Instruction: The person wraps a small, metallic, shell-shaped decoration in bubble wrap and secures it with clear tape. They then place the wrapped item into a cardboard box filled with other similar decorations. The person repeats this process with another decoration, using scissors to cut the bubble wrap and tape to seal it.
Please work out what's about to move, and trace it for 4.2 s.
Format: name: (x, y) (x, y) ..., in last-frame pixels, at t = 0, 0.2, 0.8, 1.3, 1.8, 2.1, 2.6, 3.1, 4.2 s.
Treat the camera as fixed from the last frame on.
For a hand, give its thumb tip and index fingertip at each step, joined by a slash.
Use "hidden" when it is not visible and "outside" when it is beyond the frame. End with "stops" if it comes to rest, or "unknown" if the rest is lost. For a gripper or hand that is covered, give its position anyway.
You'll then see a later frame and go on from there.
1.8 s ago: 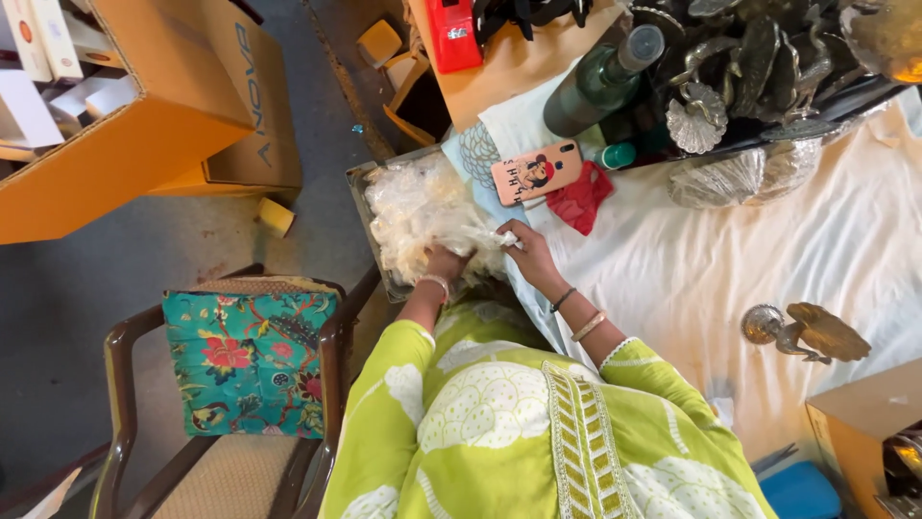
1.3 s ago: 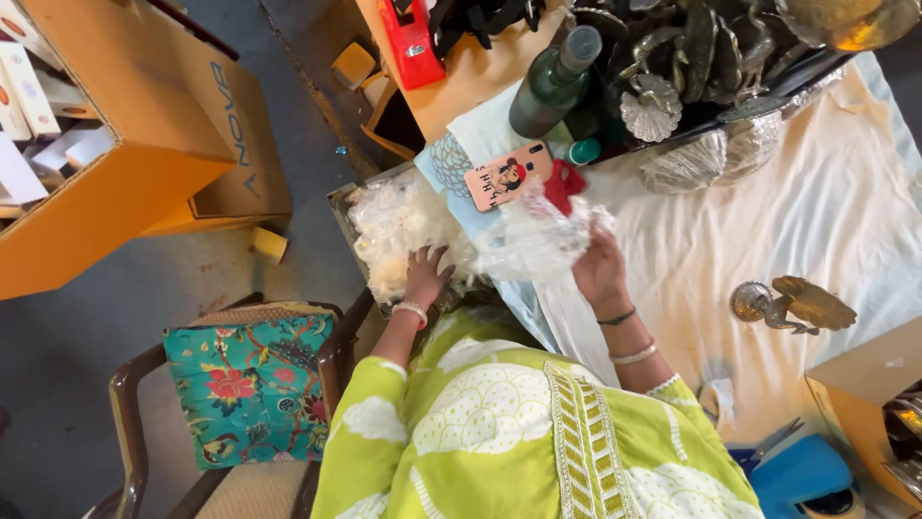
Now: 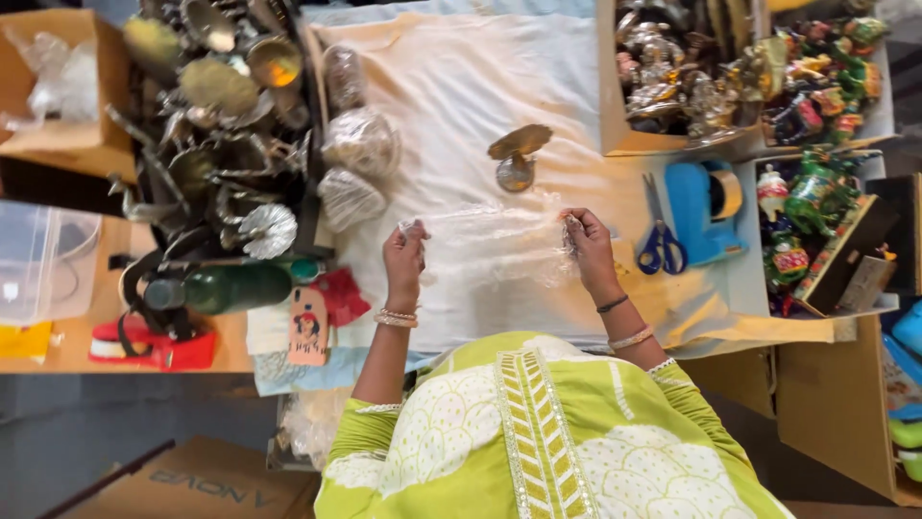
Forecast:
clear bubble wrap sheet: (493, 245) (504, 237) (495, 230) (523, 236) (526, 226) (519, 216) (519, 218) (506, 233) (511, 245)
left hand: (418, 224)/(426, 237) (430, 211)/(431, 221) (509, 253)/(510, 236) (519, 214)/(513, 212) (514, 203)/(505, 208) (486, 225)/(487, 216) (476, 232)/(451, 218) (455, 232)/(446, 233) (508, 166)/(500, 165)
right hand: (568, 219)/(561, 217) (575, 214)/(569, 214) (533, 222)/(539, 211) (546, 215)/(545, 213) (554, 209)/(557, 205) (575, 201)/(584, 195) (570, 224)/(577, 211) (551, 252)/(555, 226) (540, 252)/(539, 234)

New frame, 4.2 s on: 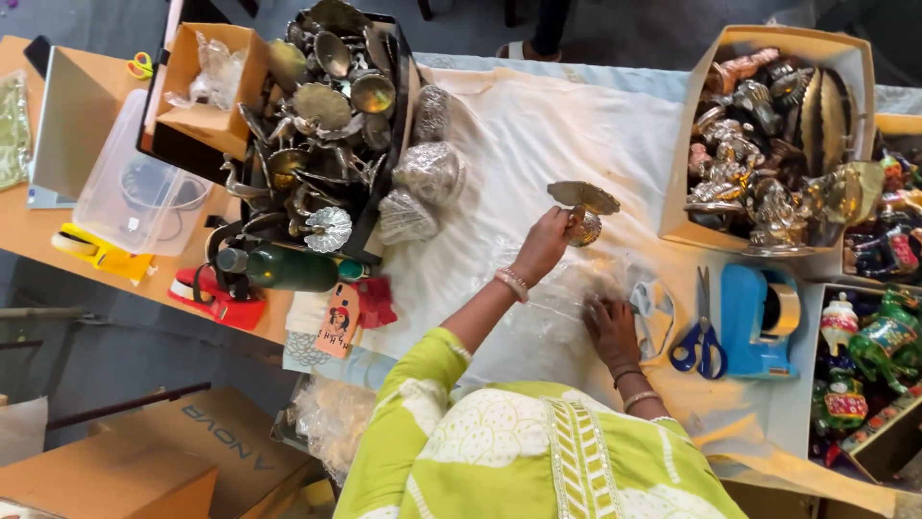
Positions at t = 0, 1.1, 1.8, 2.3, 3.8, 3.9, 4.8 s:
clear bubble wrap sheet: (562, 300) (562, 300) (562, 300) (562, 300) (625, 315) (628, 331) (610, 308)
metal peacock stand with scalloped dish: (582, 211) (277, 100) (277, 100) (290, 93) hidden hidden hidden
small metallic idol figurine: (778, 219) (778, 219) (778, 219) (778, 219) (778, 219) (778, 219) (775, 255)
left hand: (576, 227)/(568, 224) (285, 105)/(272, 111) (293, 130)/(263, 104) (284, 131)/(242, 104) (560, 313)/(572, 293) (574, 348)/(582, 333) (570, 315)/(574, 311)
right hand: (586, 316)/(590, 299) (589, 319)/(591, 301) (594, 332)/(598, 312) (595, 331)/(598, 314) (674, 322)/(684, 306) (661, 334)/(675, 313) (741, 273)/(801, 265)

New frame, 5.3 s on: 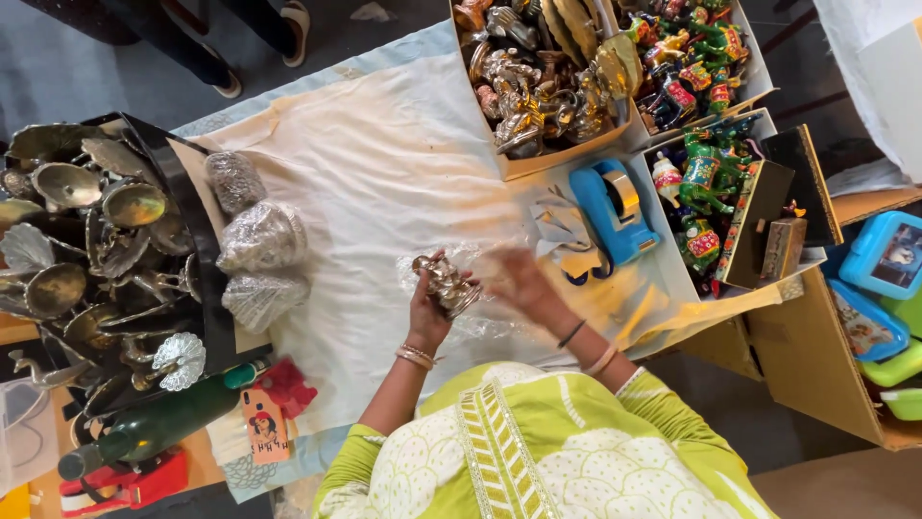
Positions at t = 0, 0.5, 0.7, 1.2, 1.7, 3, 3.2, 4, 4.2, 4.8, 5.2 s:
clear bubble wrap sheet: (475, 296) (475, 296) (475, 296) (475, 296) (475, 296) (475, 296) (475, 296) (475, 296) (475, 296) (389, 259) (385, 246)
small metallic idol figurine: (448, 285) (453, 286) (458, 291) (464, 280) (459, 289) (471, 285) (481, 271) (426, 243) (428, 247) (434, 255) (432, 248)
small white wiping cloth: (565, 235) (492, 227) (414, 268) (426, 238) (473, 276) (565, 242) stops
left hand: (422, 268)/(442, 250) (420, 269)/(451, 256) (430, 263)/(457, 257) (432, 250)/(462, 246) (432, 263)/(456, 253) (433, 261)/(467, 264) (445, 260)/(460, 253) (443, 289)/(399, 245) (439, 290)/(397, 247) (434, 316)/(415, 286) (417, 267)/(424, 257)
right hand: (490, 283)/(498, 244) (515, 232)/(514, 213) (456, 270)/(445, 250) (475, 259)/(464, 238) (513, 274)/(503, 274) (475, 299)/(474, 263) (485, 290)/(485, 258) (444, 249)/(422, 230) (447, 252)/(422, 234) (445, 278)/(432, 245) (443, 280)/(437, 257)

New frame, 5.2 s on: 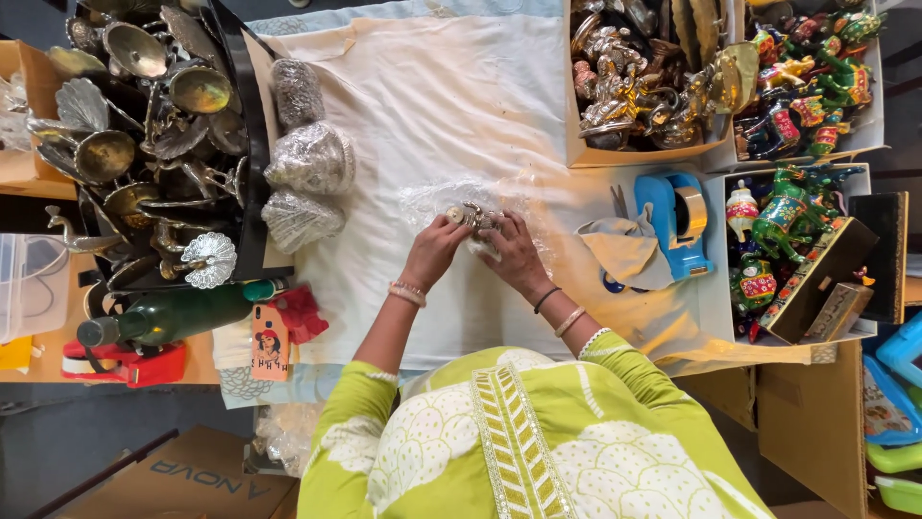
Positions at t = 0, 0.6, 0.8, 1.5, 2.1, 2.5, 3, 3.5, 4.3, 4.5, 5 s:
clear bubble wrap sheet: (461, 219) (478, 228) (474, 223) (459, 221) (469, 218) (471, 223) (453, 230) (446, 224) (452, 229) (456, 229) (466, 233)
left hand: (458, 238)/(468, 230) (481, 224)/(480, 213) (485, 232)/(484, 213) (472, 233)/(473, 202) (477, 203)/(462, 175) (469, 197)/(470, 192) (452, 231)/(447, 212) (427, 212)/(432, 197) (483, 247)/(484, 224) (468, 243)/(467, 219) (473, 218)/(475, 213)
right hand: (481, 258)/(482, 233) (511, 207)/(520, 193) (508, 195)/(521, 170) (481, 246)/(476, 231) (477, 251)/(475, 237) (486, 243)/(476, 231) (480, 243)/(466, 216) (479, 242)/(464, 222) (483, 238)/(473, 211) (480, 243)/(473, 224) (478, 239)/(483, 214)

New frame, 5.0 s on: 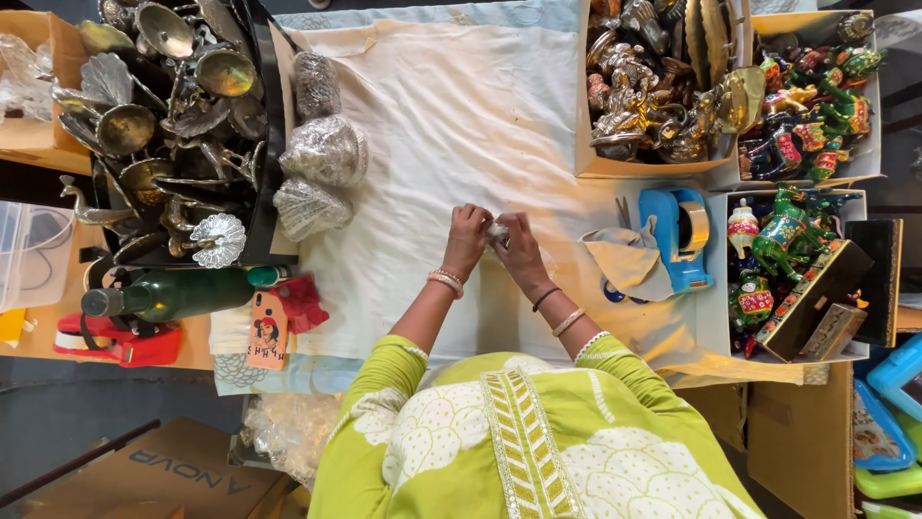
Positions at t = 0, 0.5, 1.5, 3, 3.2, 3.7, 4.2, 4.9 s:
left hand: (487, 223)/(489, 218) (483, 237)/(487, 220) (499, 259)/(497, 224) (503, 259)/(507, 231) stops
right hand: (492, 243)/(498, 219) (493, 244)/(497, 226) (520, 254)/(520, 240) (535, 215)/(535, 216) (512, 259)/(522, 244) (504, 251)/(511, 233) (590, 246)/(597, 240) (694, 272)/(696, 275)

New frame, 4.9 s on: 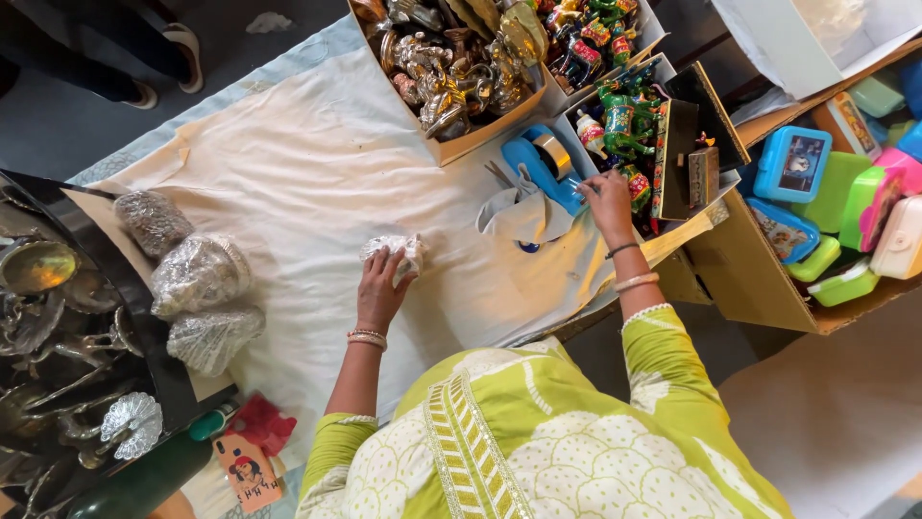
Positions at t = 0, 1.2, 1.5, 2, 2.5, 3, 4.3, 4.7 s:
strip of clear tape: (575, 185) (437, 251) (402, 249) (395, 247) (411, 244) (416, 238) hidden hidden
right hand: (579, 186)/(583, 187) (445, 244)/(448, 241) (396, 246)/(400, 241) (397, 253)/(397, 242) (409, 249)/(415, 232) (411, 248)/(415, 235) (398, 256)/(392, 254) (403, 242)/(400, 239)

